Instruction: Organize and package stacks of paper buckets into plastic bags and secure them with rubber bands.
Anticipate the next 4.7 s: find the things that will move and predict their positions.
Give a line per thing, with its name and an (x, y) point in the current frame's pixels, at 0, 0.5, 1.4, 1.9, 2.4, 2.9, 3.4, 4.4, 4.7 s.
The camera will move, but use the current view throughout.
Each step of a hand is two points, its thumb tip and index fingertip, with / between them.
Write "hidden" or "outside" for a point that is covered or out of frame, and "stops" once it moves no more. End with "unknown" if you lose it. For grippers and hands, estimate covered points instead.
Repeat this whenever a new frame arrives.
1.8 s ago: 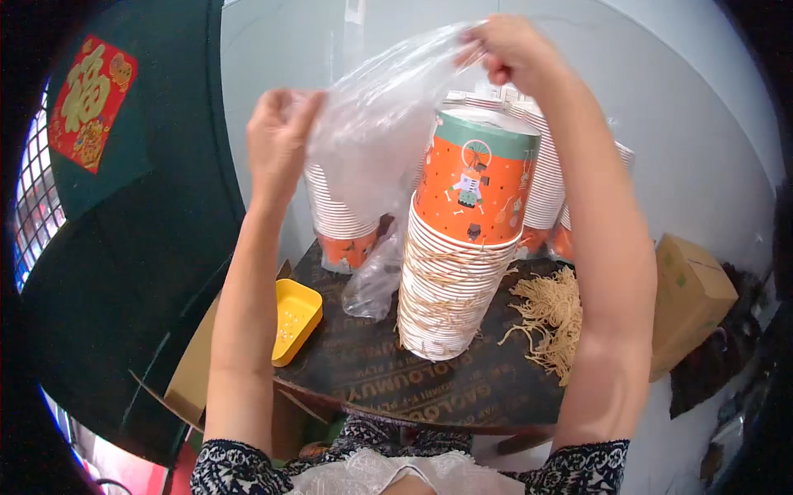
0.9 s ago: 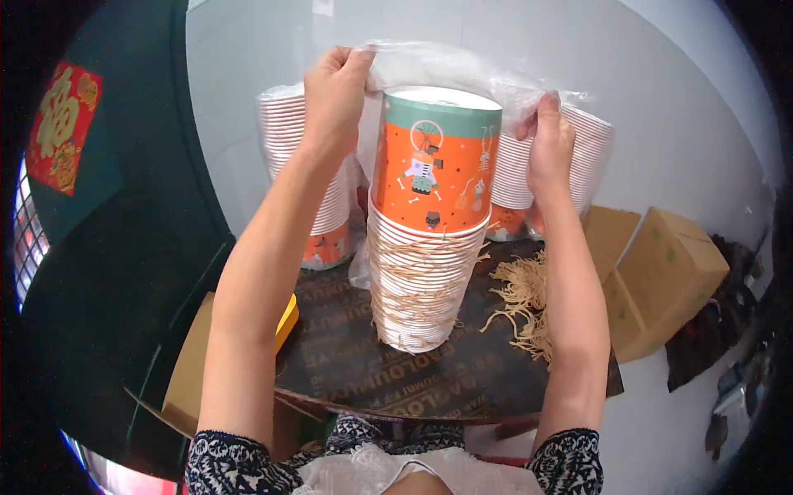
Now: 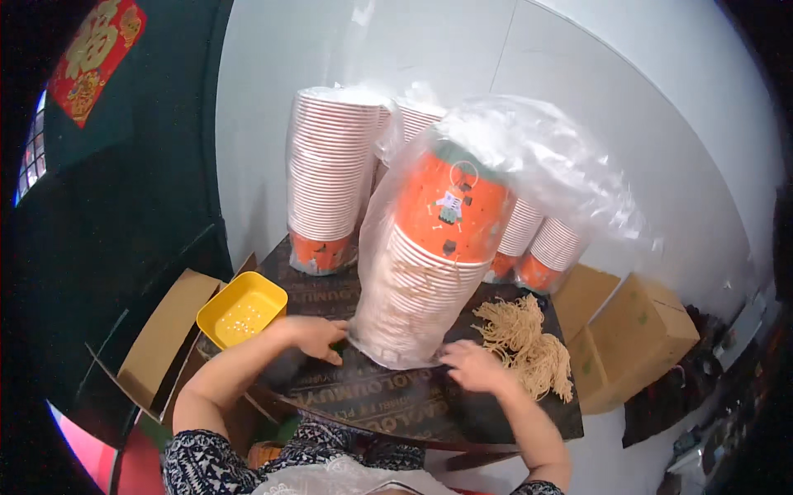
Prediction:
stack of orange paper buckets with string handles: (434, 254) (433, 252) (431, 252) (445, 309) (444, 288) (444, 287) (444, 287) (441, 301) (441, 304)
clear plastic bag: (458, 210) (456, 216) (416, 238) (439, 303) (440, 288) (440, 289) (411, 361) (432, 336) (436, 330)
left hand: (341, 361)/(344, 342) (404, 224)/(407, 197) (380, 324)/(382, 299) (402, 328)/(388, 336) (403, 263)/(422, 290) (394, 307)/(402, 294) (290, 423)/(305, 419) (412, 416)/(406, 423) (412, 428)/(405, 425)
right hand: (449, 371)/(446, 361) (487, 259)/(472, 241) (429, 345)/(449, 307) (453, 360)/(448, 347) (480, 306)/(455, 305) (456, 351)/(461, 331) (448, 490)/(427, 486) (401, 380)/(394, 374) (390, 383)/(394, 390)

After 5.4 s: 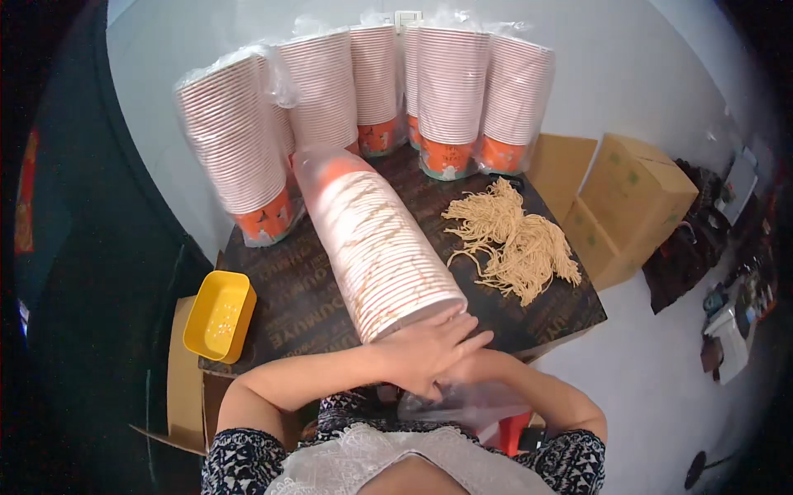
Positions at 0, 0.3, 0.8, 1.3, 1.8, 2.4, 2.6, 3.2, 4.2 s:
stack of orange paper buckets with string handles: (382, 247) (382, 244) (384, 243) (387, 241) (381, 242) (379, 249) (376, 252) (364, 257) (341, 270)
clear plastic bag: (387, 257) (387, 255) (389, 253) (391, 250) (384, 249) (380, 261) (372, 261) (366, 261) (342, 272)
left hand: (439, 396)/(488, 334) (441, 347)/(463, 323) (442, 331)/(442, 326) (453, 331)/(446, 320) (445, 340)/(435, 333) (413, 360)/(416, 370) (382, 356)/(378, 363) (335, 357)/(321, 343) (310, 375)/(306, 367)
right hand: (431, 378)/(416, 369) (464, 393)/(464, 401) (462, 378)/(479, 373) (450, 404)/(456, 396) (466, 362)/(471, 354) (389, 401)/(388, 415) (397, 406)/(400, 405) (272, 332)/(275, 330) (322, 387)/(323, 383)

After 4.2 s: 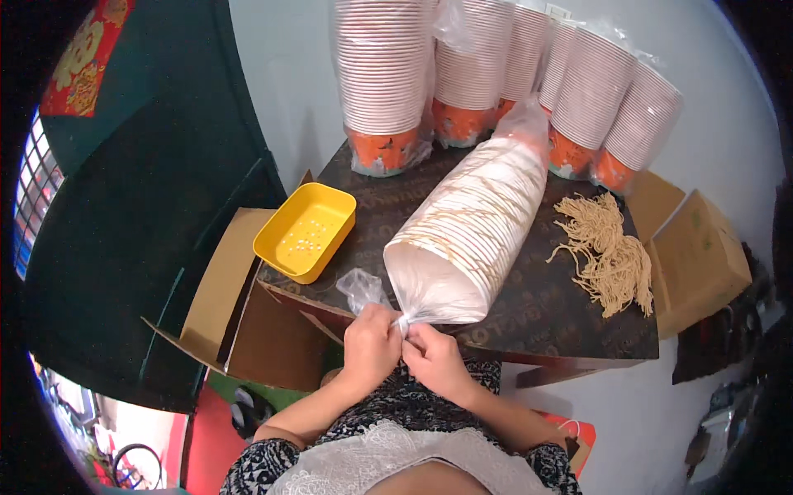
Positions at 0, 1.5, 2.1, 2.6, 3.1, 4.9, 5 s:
stack of orange paper buckets with string handles: (471, 225) (475, 235) (478, 238) (472, 228) (475, 225) (168, 259) (171, 257)
clear plastic bag: (466, 233) (471, 240) (475, 245) (470, 235) (473, 229) (160, 261) (163, 258)
left hand: (394, 326)/(394, 316) (407, 341)/(410, 343) (413, 340)/(423, 373) (418, 341)/(412, 367) (420, 195)/(442, 227) (146, 276)/(168, 278) (156, 273)/(179, 277)
right hand: (401, 342)/(403, 338) (414, 341)/(420, 338) (410, 361)/(420, 364) (417, 372)/(424, 370) (491, 316)/(527, 270) (183, 281)/(179, 266) (186, 274)/(184, 263)

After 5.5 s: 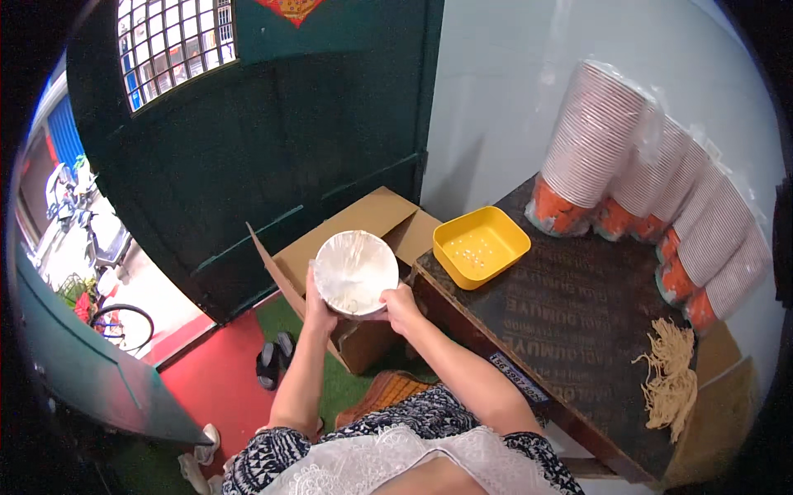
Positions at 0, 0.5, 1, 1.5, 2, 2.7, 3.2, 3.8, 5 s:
stack of orange paper buckets with string handles: (356, 273) (311, 250) (345, 270) (329, 250) (336, 228) (320, 195) (330, 224) (307, 195) (315, 217)
clear plastic bag: (356, 273) (311, 252) (345, 270) (329, 250) (335, 231) (318, 198) (329, 228) (307, 198) (313, 219)
open cardboard box: (357, 275) (357, 275) (357, 275) (357, 275) (357, 275) (357, 275) (365, 261) (348, 258) (346, 261)
left hand: (312, 263)/(338, 258) (317, 318)/(312, 310) (313, 280)/(321, 268) (312, 271)/(307, 263) (305, 252)/(298, 242) (287, 239)/(281, 230) (306, 267)/(301, 258) (285, 235)/(275, 225) (284, 237)/(283, 230)
right hand: (379, 299)/(373, 281) (367, 295)/(360, 263) (370, 296)/(365, 282) (456, 373)/(443, 367) (460, 388)/(448, 382) (446, 395)/(439, 389) (361, 304)/(346, 278) (368, 318)/(366, 315) (381, 335)/(376, 324)

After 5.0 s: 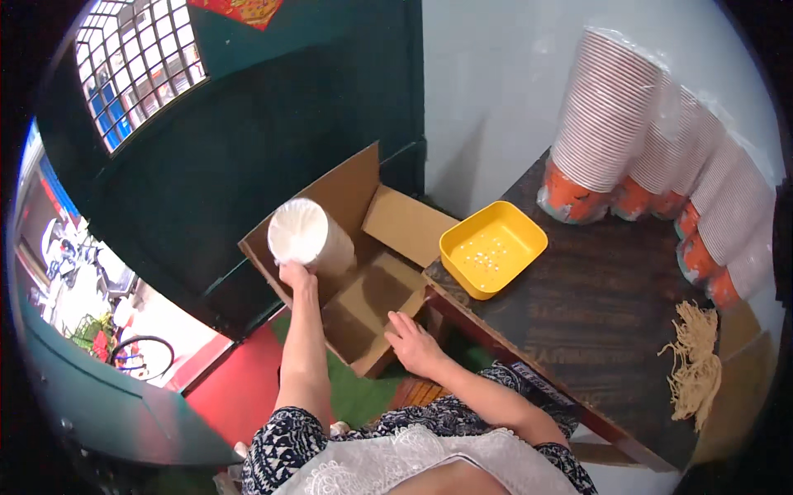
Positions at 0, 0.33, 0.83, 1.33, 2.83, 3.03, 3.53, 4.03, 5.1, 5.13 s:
stack of orange paper buckets with string handles: (310, 238) (326, 274) (348, 329) (348, 329) hidden hidden hidden hidden hidden hidden
clear plastic bag: (309, 240) (326, 274) (348, 329) (348, 329) hidden hidden hidden hidden hidden hidden
stack of orange paper buckets without handles: (601, 124) (601, 124) (601, 124) (601, 124) (622, 332) (630, 336) (658, 317) (651, 324) (632, 310) (635, 311)
clear plastic bag: (602, 121) (602, 121) (602, 121) (602, 121) (623, 340) (629, 343) (657, 340) (650, 342) (641, 326) (641, 325)
left hand: (286, 253)/(285, 245) (318, 287)/(318, 285) (334, 302)/(336, 312) (308, 214)/(309, 214) (554, 426)/(558, 420) (567, 433)/(584, 429) (613, 413)/(624, 403) (652, 248)/(656, 221) (617, 198)/(617, 204) (618, 199)/(617, 204)
right hand: (398, 345)/(392, 334) (443, 370)/(438, 360) (473, 395)/(469, 386) (550, 411)/(549, 401) (596, 435)/(644, 421) (630, 434)/(639, 431) (651, 461)/(659, 456) (654, 451)/(662, 443) unknown

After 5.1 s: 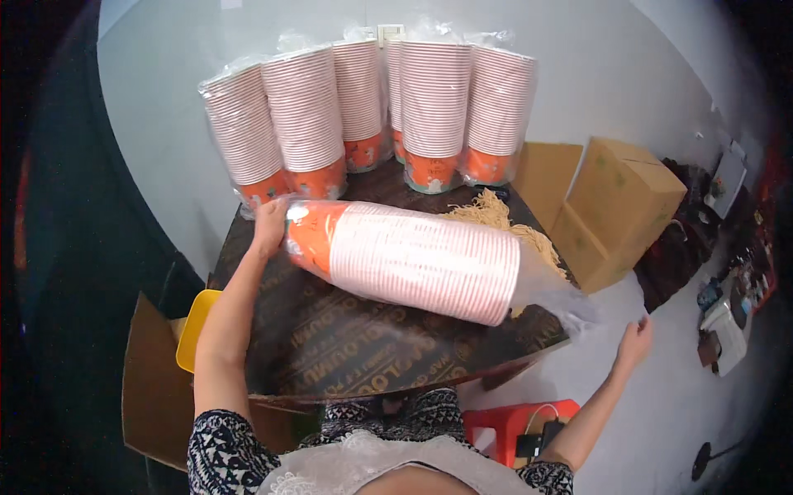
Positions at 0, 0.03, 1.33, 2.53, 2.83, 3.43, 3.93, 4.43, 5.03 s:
stack of orange paper buckets without handles: (406, 260) (410, 258) (447, 292) (424, 275) (411, 280) (414, 266) (418, 266) (408, 293) (392, 230)
clear plastic bag: (428, 264) (427, 263) (370, 272) (302, 231) (202, 205) (143, 454) (230, 436) (257, 427) (241, 436)
left hand: (290, 199)/(298, 202) (292, 199)/(300, 202) (197, 186)/(209, 188) (250, 178)/(259, 179) (107, 118)/(115, 127) unknown
right hand: (633, 325)/(639, 317) (625, 319)/(630, 311) (573, 318)/(566, 305) (507, 333)/(553, 298) (510, 324)/(551, 296) (524, 291)/(550, 272) (524, 299)/(540, 283) (426, 385)/(432, 366) (361, 299)/(370, 297)

